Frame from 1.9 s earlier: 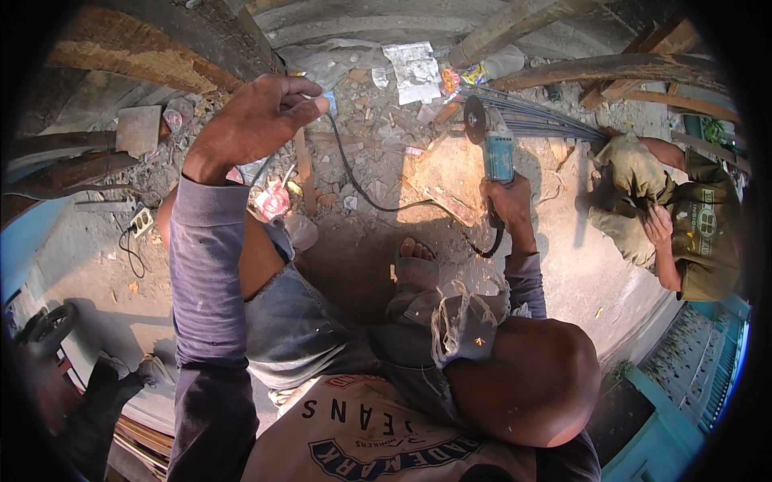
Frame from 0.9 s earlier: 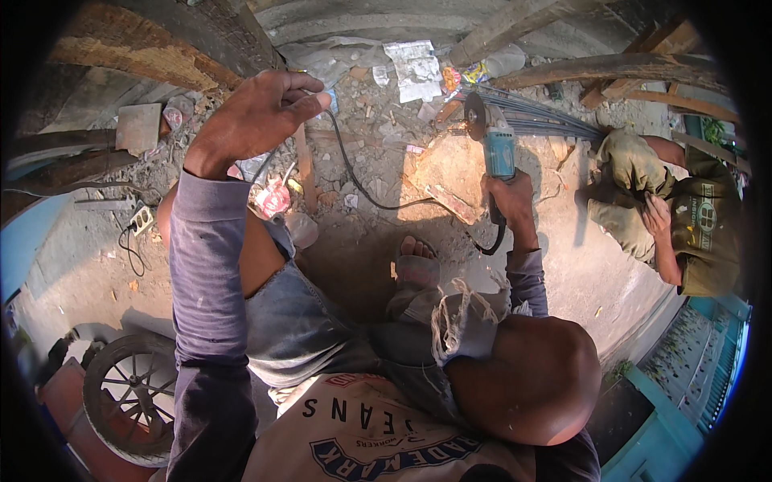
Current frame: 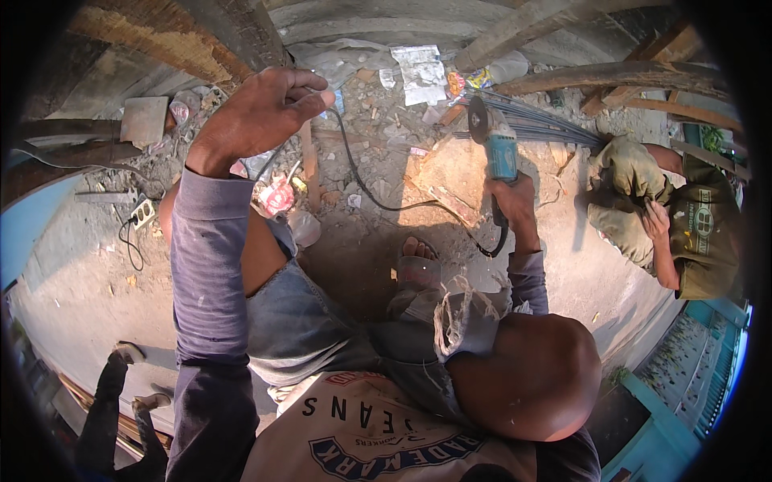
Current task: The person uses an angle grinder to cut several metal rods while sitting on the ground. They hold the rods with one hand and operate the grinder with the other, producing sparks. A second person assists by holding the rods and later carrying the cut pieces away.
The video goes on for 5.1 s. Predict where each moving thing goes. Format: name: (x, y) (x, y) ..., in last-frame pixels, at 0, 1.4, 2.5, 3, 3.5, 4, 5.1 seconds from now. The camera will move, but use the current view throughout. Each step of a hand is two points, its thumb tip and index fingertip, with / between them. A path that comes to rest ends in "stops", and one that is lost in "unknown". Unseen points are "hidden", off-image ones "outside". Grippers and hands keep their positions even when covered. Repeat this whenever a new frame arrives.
teal angle grinder: (501, 152) (499, 168) (497, 170) (497, 168) stops
right hand: (490, 183)/(495, 182) (485, 199)/(490, 195) (486, 200)/(490, 200) (485, 201)/(490, 199) (486, 199)/(492, 197) stops

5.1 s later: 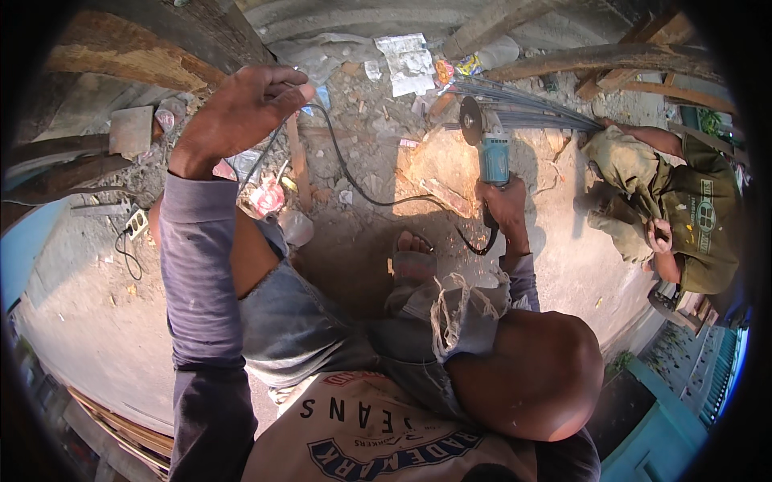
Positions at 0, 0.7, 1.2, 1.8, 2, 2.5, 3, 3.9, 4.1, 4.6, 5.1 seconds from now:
teal angle grinder: (492, 153) (491, 156) (489, 157) (475, 135) (437, 129) (396, 138) (413, 142) (378, 115) (400, 117) (388, 102) (408, 90)
left hand: (312, 91)/(298, 81) (312, 90)/(298, 81) (310, 90)/(295, 83) (414, 191)/(398, 177) (435, 169)/(429, 163) (411, 141)/(413, 153) (432, 154)/(421, 169) (395, 124)/(384, 142) (413, 137)/(381, 136) (396, 124)/(371, 129) (367, 147)/(335, 126)
right hand: (480, 185)/(484, 185) (481, 189)/(486, 187) (479, 190)/(484, 188) (462, 179)/(460, 177) (427, 176)/(418, 173) (392, 185)/(381, 189) (400, 184)/(384, 187) (383, 183)/(392, 165) (387, 174)/(386, 162) (382, 129)/(391, 130) (378, 102)/(395, 110)

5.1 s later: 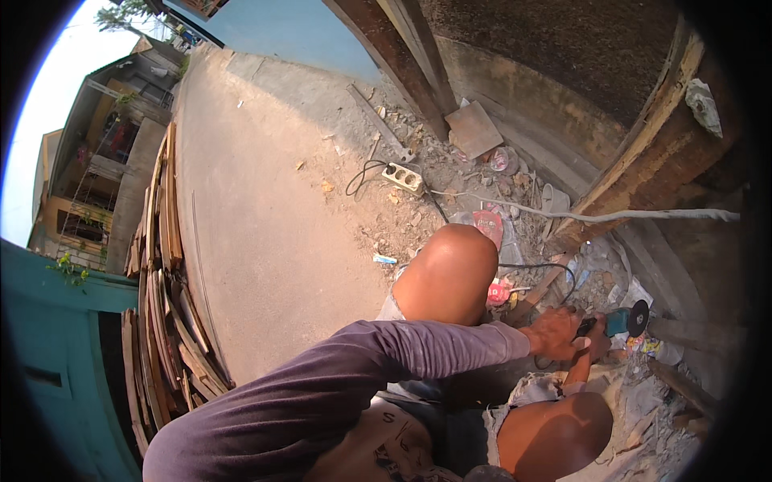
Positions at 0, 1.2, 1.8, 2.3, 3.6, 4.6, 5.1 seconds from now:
left hand: (583, 343)/(579, 311) (575, 326)/(571, 305) (596, 360)/(583, 357) (496, 402)/(476, 389) (391, 475)/(396, 443) (217, 439)/(225, 426) (189, 291)/(195, 290)
right hand: (598, 315)/(597, 328) (601, 311)/(585, 336) outside unknown

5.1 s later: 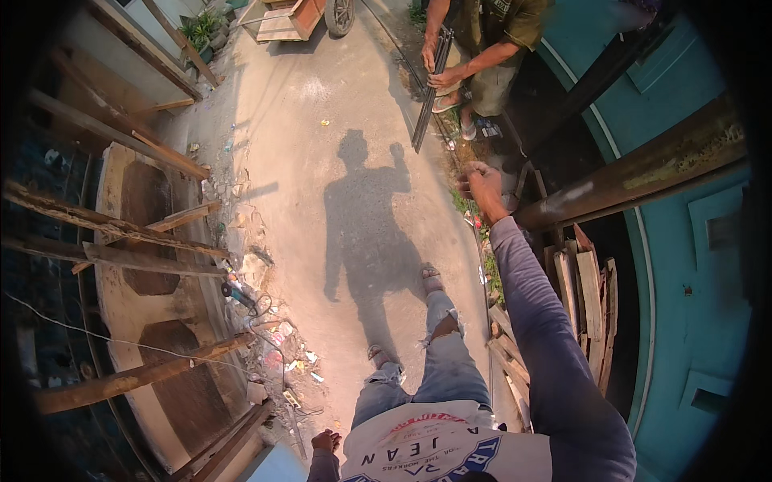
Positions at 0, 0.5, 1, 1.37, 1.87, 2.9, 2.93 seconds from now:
left hand: (323, 425)/(332, 426) (384, 418)/(392, 418) (401, 374)/(406, 375) (373, 358)/(379, 358) (409, 305)/(413, 306) (442, 318)/(440, 320) (445, 319)/(441, 321)
right hand: (467, 165)/(461, 169) (449, 99)/(446, 102) (472, 268)/(480, 268) (480, 154)/(479, 162) (426, 74)/(427, 79) (448, 80)/(446, 87) (448, 77)/(448, 85)

